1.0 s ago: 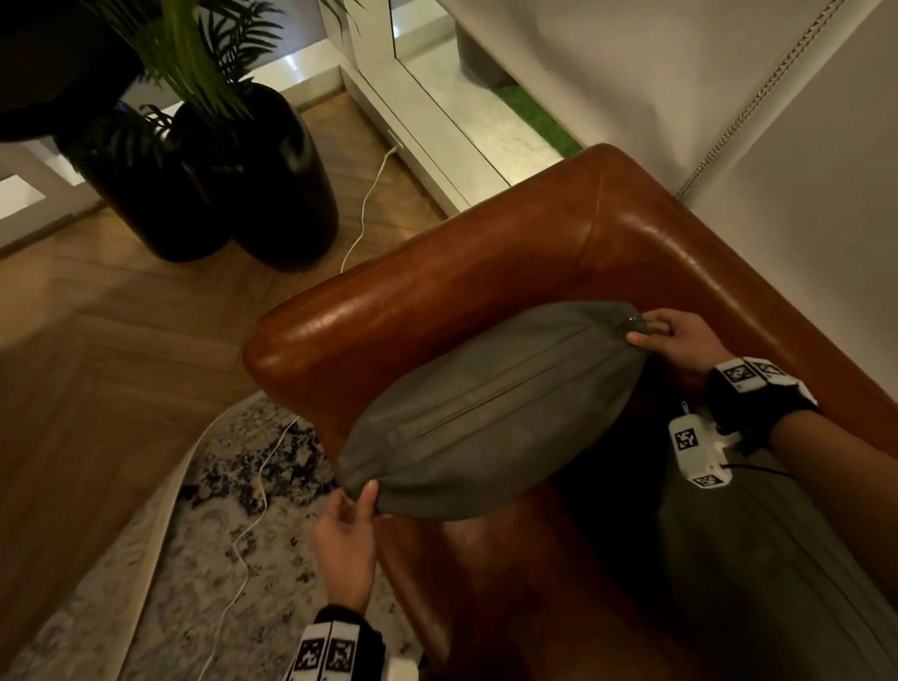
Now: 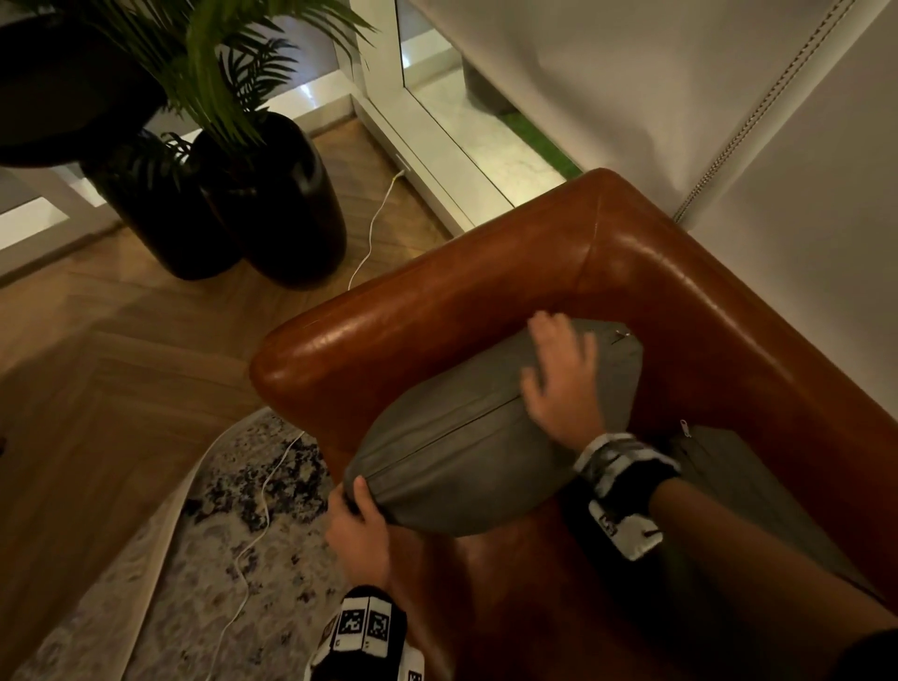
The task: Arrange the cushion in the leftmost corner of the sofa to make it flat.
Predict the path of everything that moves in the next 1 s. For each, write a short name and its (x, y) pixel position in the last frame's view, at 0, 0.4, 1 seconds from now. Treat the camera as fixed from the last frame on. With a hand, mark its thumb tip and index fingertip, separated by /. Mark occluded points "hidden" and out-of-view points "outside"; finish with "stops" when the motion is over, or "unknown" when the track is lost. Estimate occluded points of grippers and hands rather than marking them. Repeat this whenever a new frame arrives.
left hand: (358, 478)/(351, 480) (362, 480)/(352, 480) (350, 453)/(353, 461)
right hand: (528, 368)/(535, 320) (510, 366)/(503, 352) (579, 319)/(592, 315)

